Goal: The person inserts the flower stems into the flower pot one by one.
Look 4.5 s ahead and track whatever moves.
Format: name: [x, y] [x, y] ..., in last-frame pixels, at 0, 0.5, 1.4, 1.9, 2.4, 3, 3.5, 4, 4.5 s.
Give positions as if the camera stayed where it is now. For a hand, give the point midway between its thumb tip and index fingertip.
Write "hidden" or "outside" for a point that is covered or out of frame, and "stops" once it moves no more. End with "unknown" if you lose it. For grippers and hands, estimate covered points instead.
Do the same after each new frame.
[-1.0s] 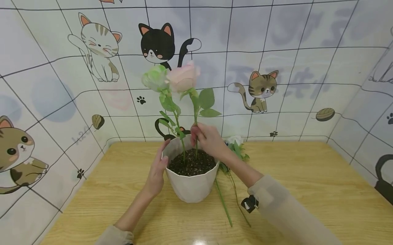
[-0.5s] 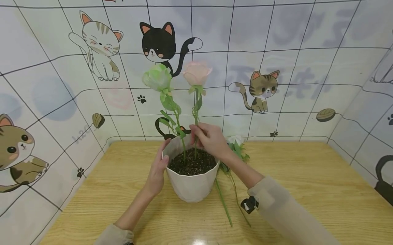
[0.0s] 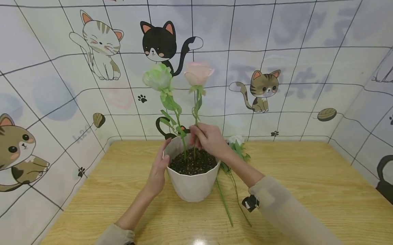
right hand: [193, 135] [192, 131] [198, 129] [213, 128] [235, 130] [251, 139] [258, 151] [261, 164] [259, 173]

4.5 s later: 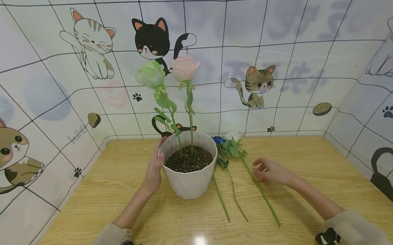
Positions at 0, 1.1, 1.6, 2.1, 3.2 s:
white rose: [250, 172] [253, 170] [260, 147] [267, 123] [260, 85]
right hand: [255, 169] [254, 170] [259, 149] [266, 128] [249, 96]

